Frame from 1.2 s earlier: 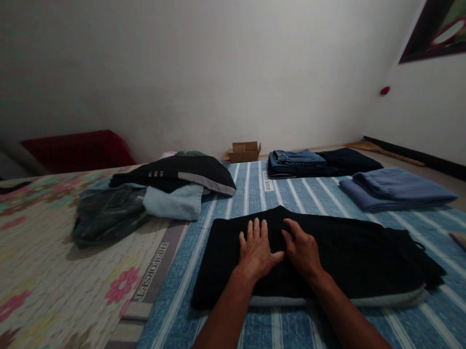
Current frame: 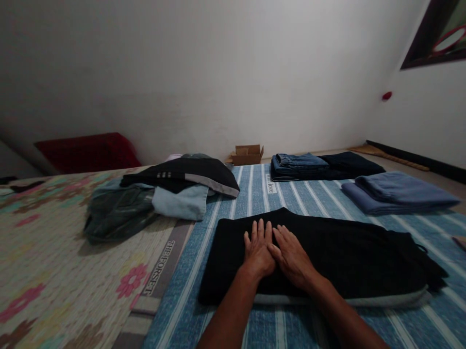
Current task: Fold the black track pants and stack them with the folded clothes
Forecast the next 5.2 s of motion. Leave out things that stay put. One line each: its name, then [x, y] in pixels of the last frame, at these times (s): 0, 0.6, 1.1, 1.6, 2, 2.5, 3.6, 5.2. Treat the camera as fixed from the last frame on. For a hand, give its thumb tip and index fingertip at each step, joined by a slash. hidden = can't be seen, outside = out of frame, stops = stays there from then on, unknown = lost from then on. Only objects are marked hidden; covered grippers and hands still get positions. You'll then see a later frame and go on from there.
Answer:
black track pants with lettered gray stripe: [309, 257] [309, 257] [309, 257] [309, 257] [309, 257] [309, 257] [294, 253] [252, 271]
left hand: [276, 247]/[269, 225] [257, 239]/[241, 225] [253, 239]/[232, 226] [254, 241]/[234, 227] [279, 242]/[271, 229] [276, 232]/[280, 222] [301, 246]/[297, 227] unknown

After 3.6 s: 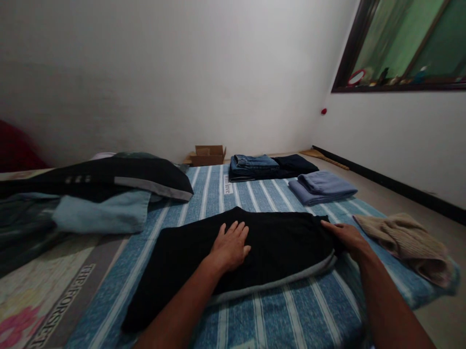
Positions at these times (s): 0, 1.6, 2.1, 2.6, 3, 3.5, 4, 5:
black track pants with lettered gray stripe: [244, 254] [165, 286] [185, 273] [198, 267] [188, 268] [196, 258] [197, 258] [192, 264]
right hand: [321, 223]/[325, 231] [222, 206]/[224, 199] [174, 242]/[172, 236] [158, 278]/[164, 253] [224, 287]/[224, 259] [217, 333]/[197, 324] [199, 296]/[203, 261] [244, 299]/[239, 286]

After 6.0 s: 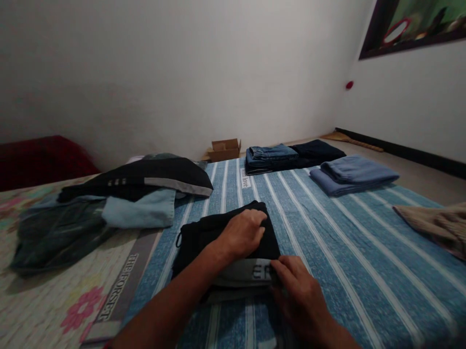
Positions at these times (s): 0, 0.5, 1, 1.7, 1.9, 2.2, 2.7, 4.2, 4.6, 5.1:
black track pants with lettered gray stripe: [226, 247] [228, 246] [223, 248] [226, 246] [225, 247] [225, 247] [225, 247] [224, 247] [225, 244] [221, 258]
left hand: [259, 229]/[264, 224] [265, 244]/[271, 241] [266, 249]/[267, 237] [270, 268]/[270, 246] [269, 259]/[269, 245] [269, 255]/[270, 243] [277, 263]/[273, 234] [272, 272]/[264, 232] [270, 269]/[259, 232] [246, 242]/[236, 222]
right hand: [279, 280]/[269, 265] [288, 284]/[282, 276] [290, 288]/[284, 279] [288, 274]/[285, 273] [290, 275]/[291, 279] [289, 286]/[287, 287] [293, 294]/[290, 305] [266, 202]/[264, 205] [249, 215]/[242, 215] [243, 219]/[240, 216]

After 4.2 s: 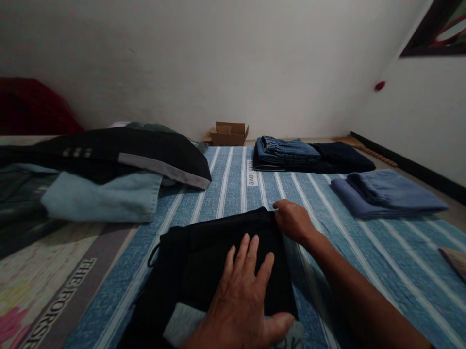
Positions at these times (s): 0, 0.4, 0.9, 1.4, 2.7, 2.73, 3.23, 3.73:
black track pants with lettered gray stripe: [218, 276] [220, 272] [214, 305] stops
left hand: [282, 323]/[274, 257] [278, 315]/[266, 254] [251, 272]/[239, 237] [245, 283]/[226, 238] [242, 288]/[230, 242] [242, 288]/[230, 242] [242, 295]/[232, 247] [237, 293]/[226, 243]
right hand: [278, 212]/[273, 213] [255, 227]/[246, 224] [249, 234]/[244, 228] [232, 262]/[241, 227] [251, 224]/[253, 226] [252, 224]/[253, 225] [252, 222]/[252, 223] [222, 264]/[227, 239]

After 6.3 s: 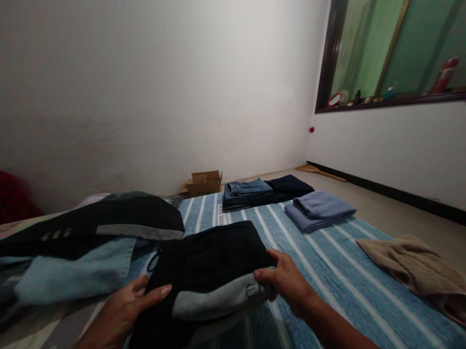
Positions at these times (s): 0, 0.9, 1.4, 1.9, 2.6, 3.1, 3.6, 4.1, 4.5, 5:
black track pants with lettered gray stripe: [208, 273] [288, 166] [289, 179] [316, 188] [319, 198] [301, 166] [290, 180] [288, 178] [289, 183] [289, 183]
right hand: [256, 274]/[253, 262] [305, 163]/[308, 159] unknown

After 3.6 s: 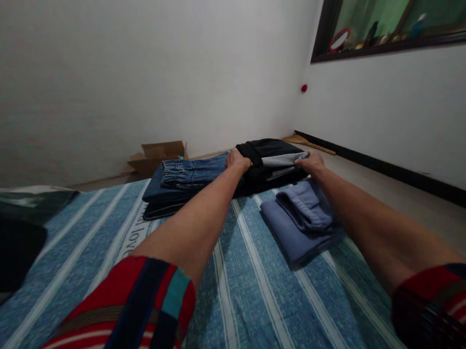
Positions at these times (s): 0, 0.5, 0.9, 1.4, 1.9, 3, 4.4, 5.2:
black track pants with lettered gray stripe: [273, 158] [269, 155] [248, 195] stops
black pants with gray panel and small bars: [18, 254] [18, 254] [18, 254] [18, 254] [18, 254] outside outside outside
right hand: [295, 160]/[302, 156] [275, 162]/[278, 160] [272, 187]/[270, 184] outside unknown

